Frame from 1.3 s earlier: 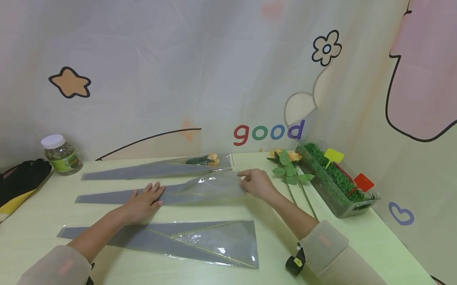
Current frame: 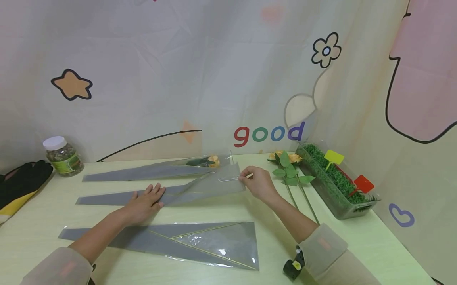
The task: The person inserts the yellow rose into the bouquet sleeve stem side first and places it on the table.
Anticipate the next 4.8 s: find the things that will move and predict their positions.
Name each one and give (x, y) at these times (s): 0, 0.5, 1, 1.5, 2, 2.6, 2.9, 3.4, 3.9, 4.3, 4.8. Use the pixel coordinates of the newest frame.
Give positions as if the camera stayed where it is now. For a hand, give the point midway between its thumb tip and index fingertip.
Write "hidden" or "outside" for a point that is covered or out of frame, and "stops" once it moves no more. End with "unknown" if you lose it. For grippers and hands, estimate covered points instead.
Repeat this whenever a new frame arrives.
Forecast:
clear and gray bouquet sleeve: (179, 193) (178, 193) (178, 193) (178, 193) (178, 192) (179, 192) (178, 191) (172, 189) (171, 191) (169, 194) (167, 194)

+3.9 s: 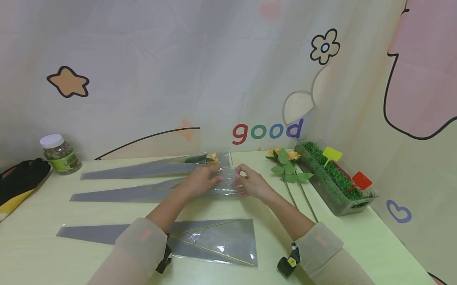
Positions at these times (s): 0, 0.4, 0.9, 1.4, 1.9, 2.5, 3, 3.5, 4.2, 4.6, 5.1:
yellow rose: (282, 171) (282, 171) (282, 171) (282, 171) (282, 171) (282, 171) (282, 171) (282, 171) (280, 167) (280, 160) (279, 154)
right hand: (238, 174) (235, 175) (235, 175) (237, 173) (264, 155) (283, 161) (283, 173) (282, 176) (280, 168) (280, 161) (278, 154)

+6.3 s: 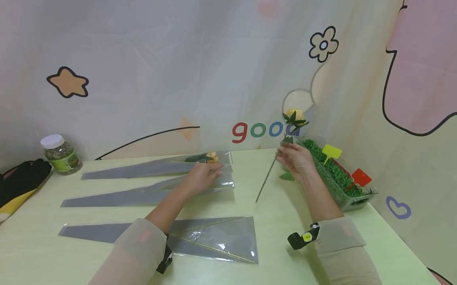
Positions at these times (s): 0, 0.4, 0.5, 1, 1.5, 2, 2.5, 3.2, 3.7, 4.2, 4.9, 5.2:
yellow rose: (284, 142) (296, 140) (297, 140) (290, 141) (282, 141) (272, 141) (271, 142) (264, 146) (258, 146) (252, 148) stops
left hand: (227, 167) (226, 166) (226, 166) (227, 166) (227, 165) (226, 164) (226, 163) (228, 162) (229, 161) (228, 159) (228, 158) (226, 157)
right hand: (279, 147) (283, 144) (284, 144) (279, 145) (271, 145) (266, 142) (263, 144) (255, 148) (254, 146) (255, 146) (256, 144) (253, 147)

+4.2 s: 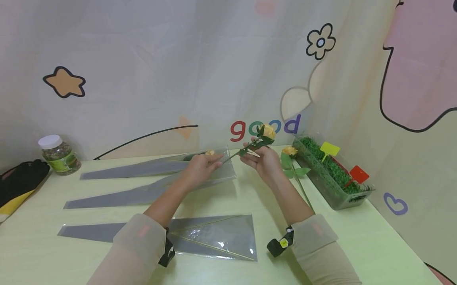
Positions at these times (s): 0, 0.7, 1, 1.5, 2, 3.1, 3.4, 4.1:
yellow rose: (250, 146) (249, 146) (248, 148) (243, 150) (238, 154) (229, 158) (227, 159) (222, 160)
right hand: (253, 145) (254, 142) (251, 145) (246, 148) (240, 151) (232, 155) (230, 154) (227, 153)

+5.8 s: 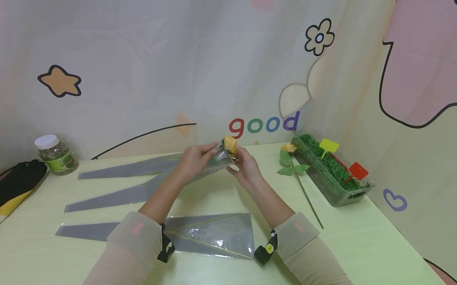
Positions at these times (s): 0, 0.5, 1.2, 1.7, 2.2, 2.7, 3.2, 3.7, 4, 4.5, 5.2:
clear and gray bouquet sleeve: (159, 185) (158, 184) (158, 183) (158, 182) (158, 183) (157, 182) (158, 182) (166, 187) (172, 179) (165, 186) (168, 184)
yellow rose: (216, 158) (214, 159) (212, 157) (212, 159) (210, 162) (208, 163) (209, 164) (195, 168) (191, 173) (194, 175) (196, 178)
left hand: (221, 146) (221, 145) (221, 145) (221, 145) (222, 146) (221, 146) (222, 146) (196, 157) (179, 175) (171, 185) (172, 187)
right hand: (235, 146) (235, 146) (229, 150) (228, 151) (226, 151) (225, 151) (226, 147) (226, 151) (227, 155) (231, 160) (235, 167)

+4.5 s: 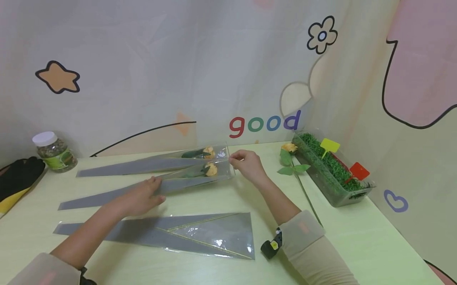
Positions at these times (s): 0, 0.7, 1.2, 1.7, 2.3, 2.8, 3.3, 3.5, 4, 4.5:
left hand: (170, 184) (172, 185) (168, 194) (162, 209) (163, 222) (163, 220) unknown
right hand: (232, 159) (235, 166) (240, 171) (242, 200) (244, 217) (243, 215) (247, 208) (246, 208) (246, 210) (245, 213)

